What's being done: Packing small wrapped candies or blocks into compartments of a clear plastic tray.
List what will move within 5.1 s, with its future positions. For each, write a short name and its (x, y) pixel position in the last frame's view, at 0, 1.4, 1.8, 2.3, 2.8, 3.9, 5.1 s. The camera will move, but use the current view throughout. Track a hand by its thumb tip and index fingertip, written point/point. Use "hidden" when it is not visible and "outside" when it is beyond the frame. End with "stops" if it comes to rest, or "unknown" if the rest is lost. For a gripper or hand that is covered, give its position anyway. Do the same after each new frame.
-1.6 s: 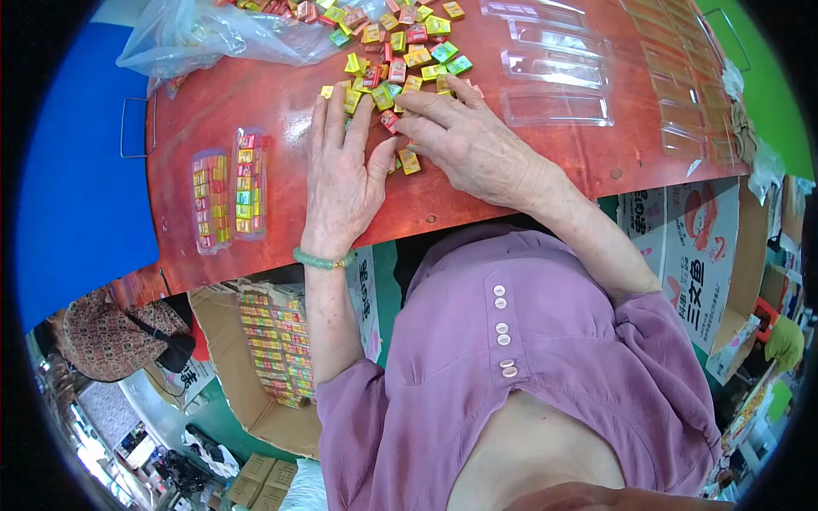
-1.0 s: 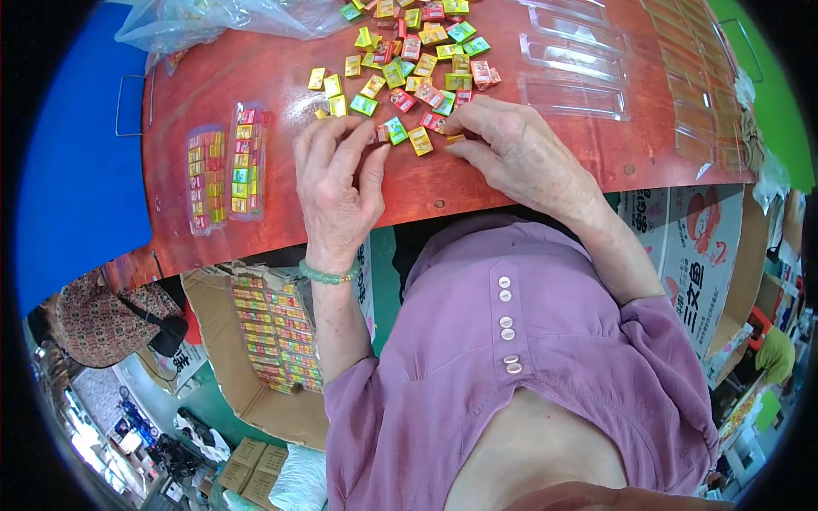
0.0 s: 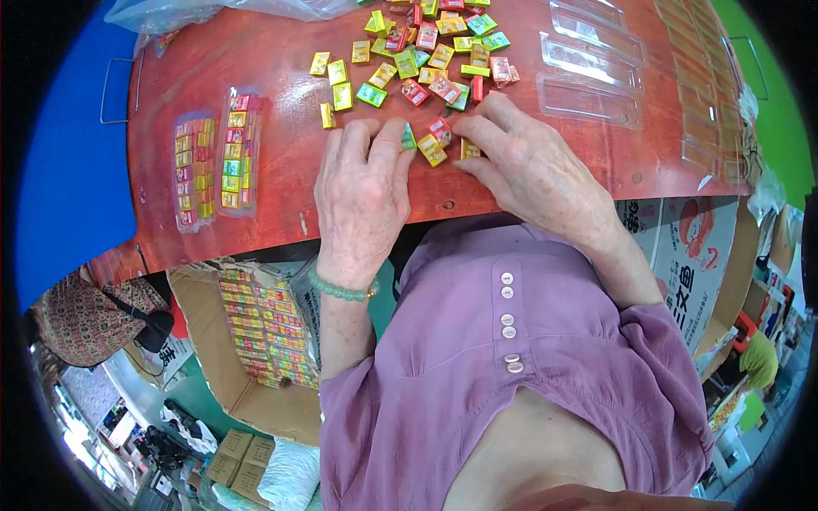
green wrapped candy: (408, 135) (407, 167) (407, 167) (402, 170) (403, 169) (403, 169) hidden
yellow wrapped candy: (432, 149) (428, 164) (426, 162) (419, 167) (420, 165) (420, 165) (534, 124)
red wrapped candy: (441, 132) (446, 161) (445, 159) (438, 163) (439, 161) (439, 161) (544, 125)
yellow-orange wrapped candy: (469, 149) hidden hidden (457, 163) (458, 155) (458, 155) (564, 128)
left hand: (403, 154)/(398, 122) (406, 190)/(373, 151) (400, 196)/(379, 152) (406, 190)/(388, 153) (424, 189)/(403, 138) (419, 193)/(400, 143) (515, 139)/(523, 104)
right hand: (468, 165)/(459, 128) (446, 176)/(436, 144) (451, 176)/(436, 141) (444, 181)/(432, 145) (465, 116)/(454, 87) (509, 140)/(498, 111) (566, 148)/(570, 119)

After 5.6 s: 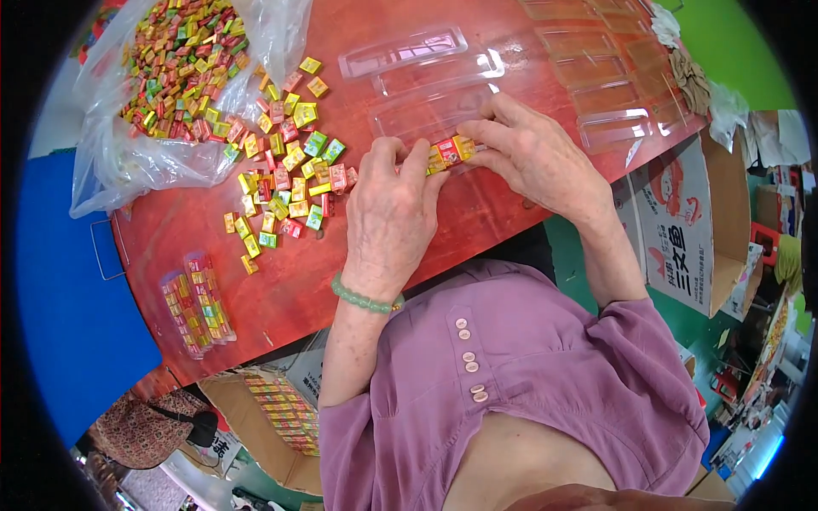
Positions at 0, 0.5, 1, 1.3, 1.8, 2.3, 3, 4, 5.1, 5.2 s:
clear plastic tray: (447, 149) (446, 154) (443, 160) (437, 204) (331, 277) (268, 326) (249, 287) (207, 298) stops
green wrapped candy: hidden (417, 167) (416, 169) (370, 221) (309, 297) (271, 351) (256, 313) (215, 323) stops
yellow wrapped candy: (435, 160) (432, 161) (431, 163) (387, 212) (324, 289) (270, 340) (253, 301) (211, 311) stops
red wrapped candy: (449, 152) (448, 155) (446, 157) (434, 200) (333, 278) (269, 330) (249, 289) (207, 301) stops
yellow-orange wrapped candy: (464, 147) (464, 149) (461, 151) (449, 194) (341, 268) (268, 318) (246, 277) (203, 288) stops
pink wrapped candy: hidden (478, 143) (476, 145) (464, 190) (351, 256) (268, 305) (245, 262) (199, 276) (195, 281) (195, 281)
pink wrapped candy: hidden (491, 135) (489, 138) (478, 183) (356, 246) (263, 295) (240, 252) (195, 265) stops
yellow-orange wrapped candy: hidden hidden hidden hidden hidden hidden (307, 264) (307, 266) (329, 270) (329, 272)
left hand: (435, 174)/(424, 144) (424, 200)/(408, 165) (421, 205)/(405, 169) (422, 234)/(403, 194) (346, 299)/(312, 273) (289, 338)/(255, 334) (266, 295)/(236, 299) (223, 306)/(199, 316) (337, 283)/(315, 257) (338, 284)/(315, 260)
right hand: (477, 157)/(466, 130) (493, 168)/(492, 135) (500, 170)/(495, 143) (497, 202)/(485, 184) (394, 259)/(371, 243) (249, 266)/(234, 230) (328, 253)/(302, 246) (330, 261)/(304, 249) (370, 264)/(348, 244) (365, 268)/(344, 247)

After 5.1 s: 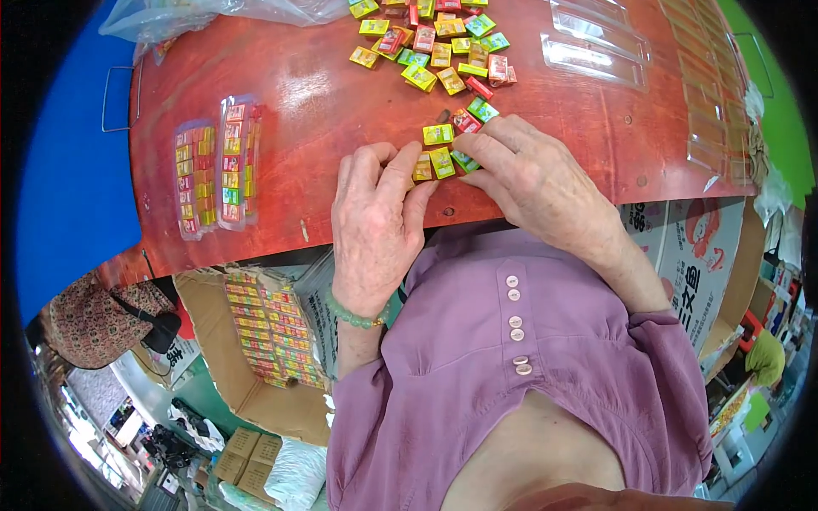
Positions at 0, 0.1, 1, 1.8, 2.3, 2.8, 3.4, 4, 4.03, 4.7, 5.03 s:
yellow-orange wrapped candy: (422, 167) (420, 169) (409, 197) (418, 193) (420, 194) (417, 193) (416, 191) hidden hidden hidden hidden
yellow wrapped candy: (442, 162) (442, 162) (442, 162) (442, 162) (442, 162) (442, 162) (431, 182) (436, 180) (435, 181) (437, 181) (479, 142)
green wrapped candy: (464, 160) (461, 162) (444, 173) (444, 170) (444, 170) (444, 170) (444, 170) (444, 170) (444, 170) (453, 171) (510, 154)
yellow wrapped candy: (438, 134) (438, 134) (438, 134) (438, 134) (436, 144) (463, 150) (463, 164) (463, 164) (463, 164) (467, 167) (521, 153)
red wrapped candy: (465, 123) (465, 123) (465, 123) (463, 138) hidden hidden (480, 159) (480, 159) (480, 159) hidden hidden
green wrapped candy: (483, 110) (483, 110) (483, 110) (483, 110) (483, 110) (483, 110) (483, 110) (499, 150) (498, 151) hidden hidden
left hand: (421, 187)/(414, 145) (422, 188)/(412, 149) (416, 212)/(407, 171) (432, 209)/(412, 165) (435, 209)/(415, 165) (432, 208)/(416, 163) (428, 203)/(414, 161) (435, 205)/(424, 156) (434, 204)/(427, 154) (439, 199)/(435, 160) (477, 174)/(484, 137)
right hand: (473, 177)/(465, 144) (467, 180)/(459, 146) (451, 199)/(438, 162) (478, 140)/(457, 119) (480, 139)/(431, 131) (492, 158)/(468, 133) (509, 155)/(492, 118) (512, 169)/(499, 130) (512, 173)/(499, 132) (483, 179)/(468, 148) (528, 171)/(521, 140)

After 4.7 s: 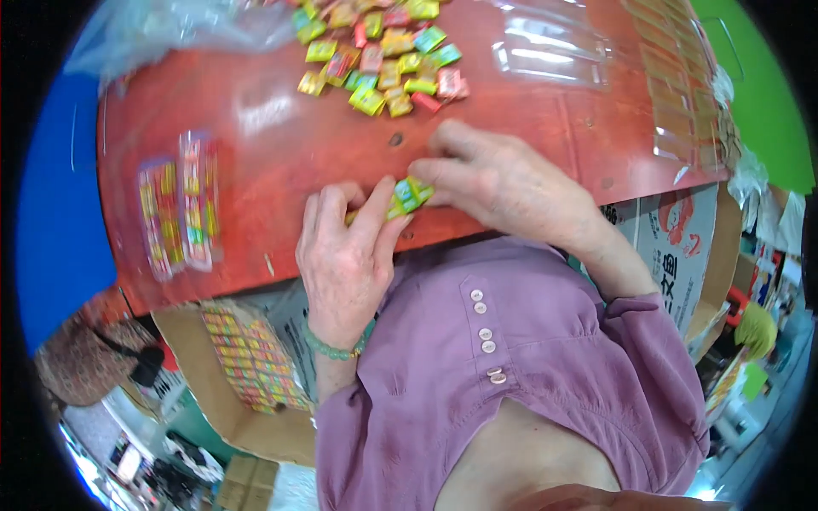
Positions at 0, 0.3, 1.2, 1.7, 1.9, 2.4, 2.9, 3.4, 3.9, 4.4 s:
clear plastic tray: (550, 65) (550, 65) (550, 65) (536, 67) (534, 69) (530, 88) (462, 177) (268, 192) (193, 191) (193, 202)
yellow-orange wrapped candy: hidden hidden hidden (522, 63) (521, 66) hidden hidden hidden hidden (195, 228)
yellow wrapped candy: (394, 204) (436, 160) (538, 64) (536, 64) (535, 68) (530, 86) hidden hidden hidden (192, 212)
green wrapped candy: (406, 195) (461, 173) (556, 64) (556, 66) (554, 69) (547, 88) (412, 131) (260, 213) (193, 198) (190, 197)
yellow wrapped candy: (421, 189) (474, 170) (566, 65) (567, 69) (565, 71) (560, 90) (469, 169) (267, 194) (192, 183) (193, 177)
red wrapped candy: hidden hidden (581, 67) (581, 71) (578, 73) (573, 92) (483, 159) (271, 175) (192, 166) (192, 161)
green wrapped candy: hidden hidden (592, 73) hidden hidden hidden hidden (276, 153) (191, 149) (192, 144)
left hand: (398, 222)/(390, 183) (434, 194)/(437, 155) (525, 82)/(527, 45) (498, 106)/(505, 58) (504, 111)/(501, 62) (521, 124)/(514, 65) (465, 215)/(452, 168) (279, 222)/(259, 211) (208, 206)/(191, 202) (243, 271)/(185, 290)
right hand: (440, 198)/(423, 168) (485, 185)/(476, 155) (565, 79)/(569, 55) (576, 106)/(581, 67) (570, 120)/(578, 76) (574, 139)/(577, 96) (510, 200)/(496, 159) (460, 199)/(436, 165) unknown

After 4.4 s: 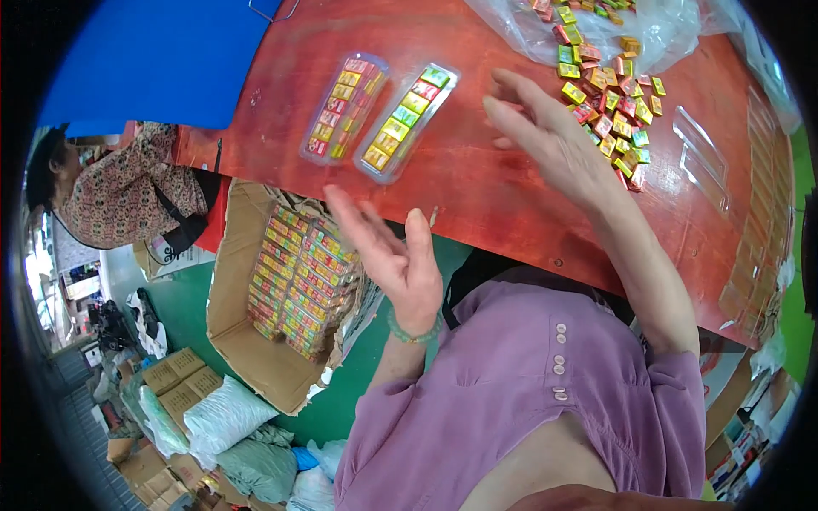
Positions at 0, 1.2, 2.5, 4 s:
clear plastic tray: (405, 121) (361, 133) (386, 121) (386, 121)
stack of candy-filled trays: (409, 129) (368, 139) (403, 131) (403, 131)
yellow-orange wrapped candy: (390, 143) (347, 154) hidden hidden
yellow wrapped candy: (397, 129) (354, 140) hidden hidden
green wrapped candy: (405, 115) (360, 127) (391, 121) (391, 121)
yellow wrapped candy: (415, 102) (368, 113) hidden hidden
red wrapped candy: (424, 89) (376, 99) hidden hidden
green wrapped candy: (436, 77) (386, 85) stops
yellow wrapped candy: hidden hidden (579, 154) (562, 205)
left hand: (412, 209)/(332, 186) (366, 191)/(334, 162) (408, 145)/(368, 100) (559, 217)/(569, 190)
right hand: (489, 108)/(496, 74) (388, 111)/(406, 95) (630, 171)/(627, 145) (613, 228)/(618, 207)

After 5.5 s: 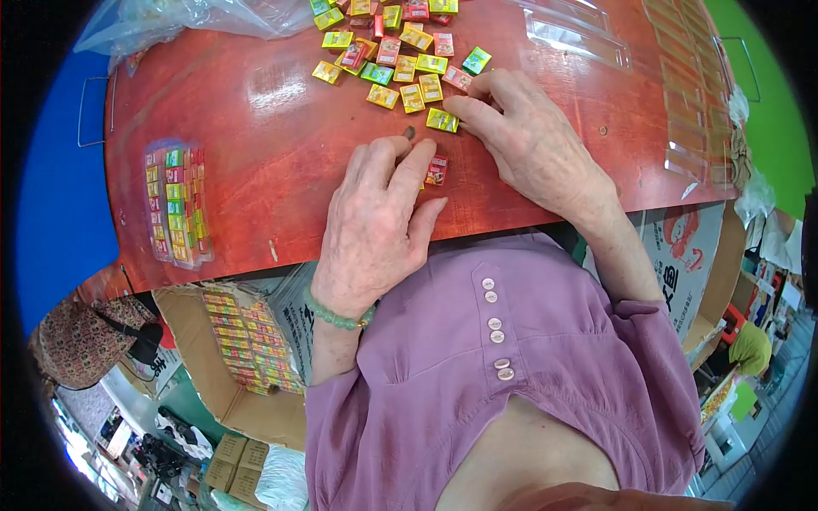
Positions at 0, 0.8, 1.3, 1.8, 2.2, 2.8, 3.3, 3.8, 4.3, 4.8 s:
red wrapped candy: (436, 170) (443, 172) (439, 168) (416, 183) (420, 184) (424, 184) (427, 184) (423, 182) stops
yellow wrapped candy: (442, 120) (437, 136) (457, 160) (435, 174) stops
green wrapped candy: (504, 78) (504, 78) (504, 78) (502, 82) (501, 85) (475, 157) stops
pink wrapped candy: (458, 78) (458, 78) (458, 78) (458, 78) (458, 78) (458, 78) (457, 85) (441, 90) (446, 84) (438, 80)
left hand: (430, 195)/(427, 151) (437, 192)/(429, 153) (431, 186)/(427, 143) (411, 199)/(410, 160) (416, 200)/(413, 158) (437, 198)/(423, 143) (440, 198)/(425, 144) (442, 199)/(424, 149) (449, 201)/(397, 119) (452, 189)/(391, 102)
right hand: (488, 131)/(455, 107) (459, 152)/(433, 117) (472, 173)/(460, 143) (474, 148)/(458, 107) (502, 99)/(484, 60) (474, 137)/(472, 111) (463, 102)/(460, 78) (443, 105)/(434, 72) (453, 90)/(446, 68) (435, 97)/(429, 61)

